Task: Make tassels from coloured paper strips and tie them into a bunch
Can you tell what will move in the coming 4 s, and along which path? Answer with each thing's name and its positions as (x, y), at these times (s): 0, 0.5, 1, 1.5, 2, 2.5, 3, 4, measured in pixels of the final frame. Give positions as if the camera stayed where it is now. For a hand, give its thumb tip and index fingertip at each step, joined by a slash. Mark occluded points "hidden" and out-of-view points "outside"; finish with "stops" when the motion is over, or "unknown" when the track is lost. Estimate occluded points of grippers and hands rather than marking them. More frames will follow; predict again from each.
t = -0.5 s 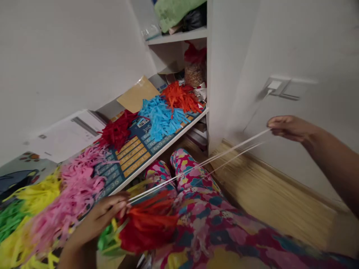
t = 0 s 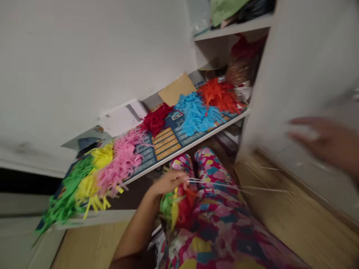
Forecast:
multicoloured paper tassel bunch: (178, 206) (169, 212) (171, 215) (172, 212) (179, 208) (178, 214) (179, 209) (168, 193)
white string: (219, 185) (173, 180) (175, 178) (175, 180) (174, 178) (175, 178) (173, 176) (188, 179)
left hand: (188, 178)/(183, 190) (177, 208)/(179, 181) (177, 193)/(179, 183) (171, 187)/(177, 185) (174, 184)/(178, 178) (171, 176)/(177, 171) (176, 183)/(179, 179) (176, 181)/(180, 180)

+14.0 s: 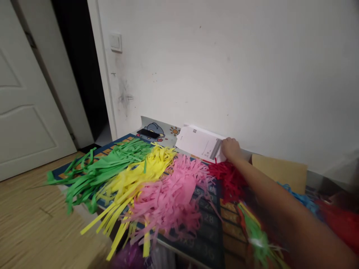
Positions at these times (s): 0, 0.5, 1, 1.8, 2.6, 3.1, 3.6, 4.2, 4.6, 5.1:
white printed cardboard packet: (199, 143) (200, 144) outside hidden hidden hidden hidden hidden outside outside
right hand: (225, 143)/(224, 143) (223, 144)/(223, 145) outside outside outside outside unknown

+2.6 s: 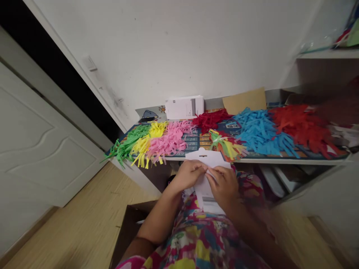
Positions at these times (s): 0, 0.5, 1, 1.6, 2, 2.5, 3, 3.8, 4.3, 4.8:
white printed cardboard packet: (209, 179) (209, 181) (210, 186) (200, 180) (208, 191) (208, 190) (209, 189) (209, 188) (204, 194) (253, 204)
left hand: (207, 167)/(208, 175) (207, 167)/(208, 175) (204, 165)/(205, 178) (188, 186)/(189, 184) (189, 190)/(189, 193) (193, 192)/(192, 192) (193, 192)/(192, 191) (191, 189)/(194, 192) (195, 208)/(208, 213) unknown

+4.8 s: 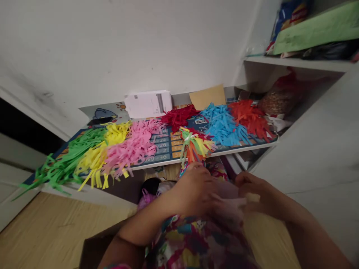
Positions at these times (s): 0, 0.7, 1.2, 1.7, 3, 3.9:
white printed cardboard packet: (227, 202) (239, 196) (239, 193) (236, 196) (204, 201) (204, 200)
right hand: (240, 206)/(240, 201) (256, 189)/(259, 190) (231, 192)/(233, 188) (239, 194)/(239, 196) (240, 219)/(242, 212) (233, 204)/(236, 210)

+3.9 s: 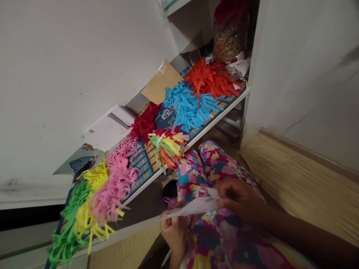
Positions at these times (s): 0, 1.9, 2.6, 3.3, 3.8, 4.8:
white printed cardboard packet: (194, 205) (191, 200) (188, 209) (169, 211) (168, 219) (179, 219)
left hand: (177, 211)/(176, 213) (165, 223)/(165, 216) (157, 241)/(160, 231) (154, 225)/(156, 220) unknown
right hand: (215, 201)/(224, 201) (199, 203)/(196, 194) (212, 188)/(207, 183) (187, 209)/(183, 206) (194, 212)/(189, 209) (200, 215)/(191, 216)

